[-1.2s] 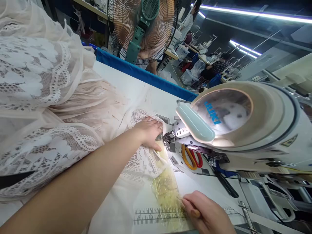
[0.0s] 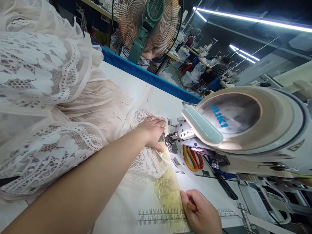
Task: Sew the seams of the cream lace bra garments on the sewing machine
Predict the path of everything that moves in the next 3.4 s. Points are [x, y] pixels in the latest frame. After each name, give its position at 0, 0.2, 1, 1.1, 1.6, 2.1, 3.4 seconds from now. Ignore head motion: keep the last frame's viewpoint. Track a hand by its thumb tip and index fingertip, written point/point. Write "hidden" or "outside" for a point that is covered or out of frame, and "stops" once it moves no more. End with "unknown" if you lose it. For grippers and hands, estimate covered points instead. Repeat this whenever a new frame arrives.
cream lace bra garment: [146, 151] [146, 151] [146, 151] [146, 151] [146, 151] [147, 150] [140, 141]

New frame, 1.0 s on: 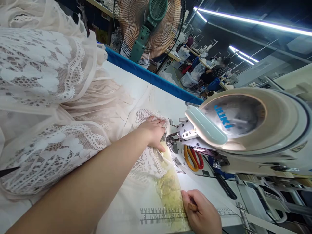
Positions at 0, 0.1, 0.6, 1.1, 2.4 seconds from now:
cream lace bra garment: [148, 151] [148, 151] [148, 151] [148, 150] [142, 141]
left hand: [164, 152]/[165, 128] [164, 152]/[165, 128] [164, 152]/[164, 129] [165, 152]/[164, 129] [162, 122]/[157, 119]

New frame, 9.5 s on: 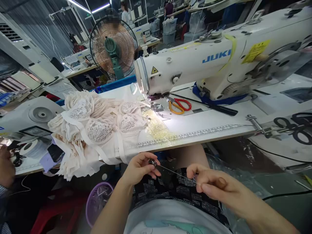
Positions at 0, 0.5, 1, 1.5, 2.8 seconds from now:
wooden-handled awl: [218, 185] [261, 178] [212, 193] [217, 170] [173, 116]
red and yellow scissors: [177, 105] [177, 105] [177, 105] [177, 105] [187, 185]
metal bobbin case: [154, 163] [159, 160] [154, 153] [158, 167] [130, 138]
left hand: [155, 167]/[156, 159] [160, 163]/[160, 158] [155, 155]/[155, 151] [161, 168]/[162, 166] [132, 139]/[133, 133]
right hand: [200, 183]/[199, 193] [230, 196]/[224, 210] [194, 200]/[188, 203] [213, 173]/[227, 187] [194, 183]/[184, 190]

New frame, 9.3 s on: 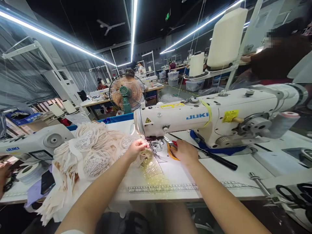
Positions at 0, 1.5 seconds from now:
red and yellow scissors: [172, 148] [145, 153]
left hand: [148, 145]/[143, 147] [141, 159]/[139, 159]
right hand: [172, 148]/[177, 146] [117, 89]/[122, 86]

